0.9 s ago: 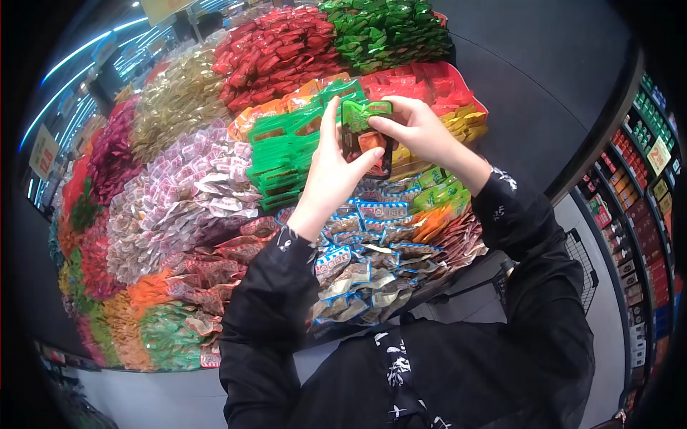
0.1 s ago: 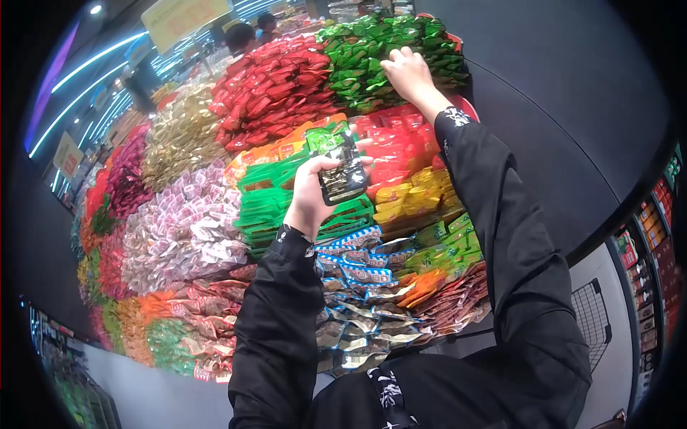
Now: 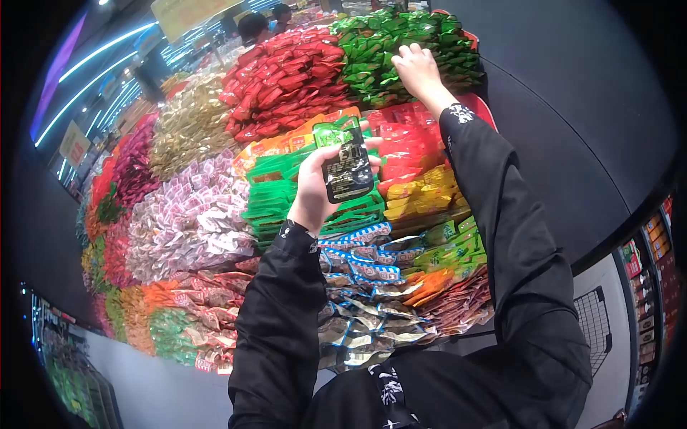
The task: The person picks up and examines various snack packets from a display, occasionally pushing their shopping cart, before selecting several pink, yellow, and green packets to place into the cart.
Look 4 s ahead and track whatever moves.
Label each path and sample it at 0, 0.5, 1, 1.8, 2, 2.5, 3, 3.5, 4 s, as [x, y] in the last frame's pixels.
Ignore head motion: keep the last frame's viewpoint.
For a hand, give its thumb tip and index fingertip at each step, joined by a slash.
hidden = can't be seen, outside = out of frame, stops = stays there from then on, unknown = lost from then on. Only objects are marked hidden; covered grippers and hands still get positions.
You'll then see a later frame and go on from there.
bunch of green and black snack packets: [345, 161] [327, 175] [330, 215] [339, 216] [337, 231] [340, 244] [349, 257] [368, 267] [381, 268]
green and black snack packet: hidden [399, 53] [410, 176] [385, 218] [377, 219] [377, 248] [380, 263] [385, 269] [392, 271]
left hand: [335, 145]/[364, 126] [283, 140]/[351, 138] [315, 184]/[349, 188] [333, 205]/[332, 194] [351, 228]/[341, 201] [354, 248]/[344, 213] [349, 249]/[358, 225] [364, 245]/[375, 226] [374, 246]/[379, 232]
right hand: [401, 65]/[399, 64] [400, 46]/[400, 42] [417, 151]/[407, 142] [382, 235]/[377, 193] [376, 235]/[376, 181] [370, 283]/[374, 201] [385, 289]/[379, 208] [383, 298]/[383, 220] [384, 249]/[376, 235]

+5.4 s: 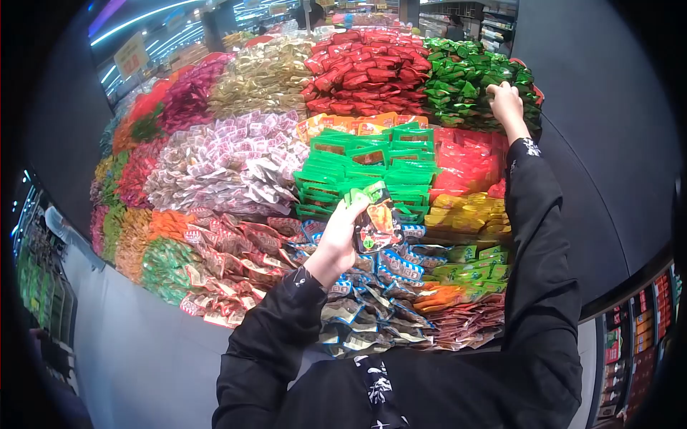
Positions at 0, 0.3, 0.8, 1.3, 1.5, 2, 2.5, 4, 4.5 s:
bunch of green and black snack packets: [374, 219] [417, 139] [469, 142] [450, 123] [445, 121] [453, 135] [398, 282] outside outside
green and black snack packet: [489, 94] [471, 77] [482, 141] hidden hidden hidden hidden hidden hidden
green and black snack packet: hidden hidden hidden [500, 92] [499, 87] [483, 94] [426, 237] outside outside
left hand: [365, 196]/[372, 187] [415, 122]/[413, 119] [478, 128]/[476, 125] [458, 129]/[450, 114] [456, 125]/[448, 113] [455, 136]/[453, 122] [392, 300]/[412, 254] outside/[466, 416] outside
right hand: [491, 100]/[487, 90] [483, 69]/[486, 63] [483, 109]/[490, 98] [490, 94]/[493, 87] [491, 84]/[492, 80] [501, 78]/[498, 76] [434, 226]/[435, 210] outside unknown

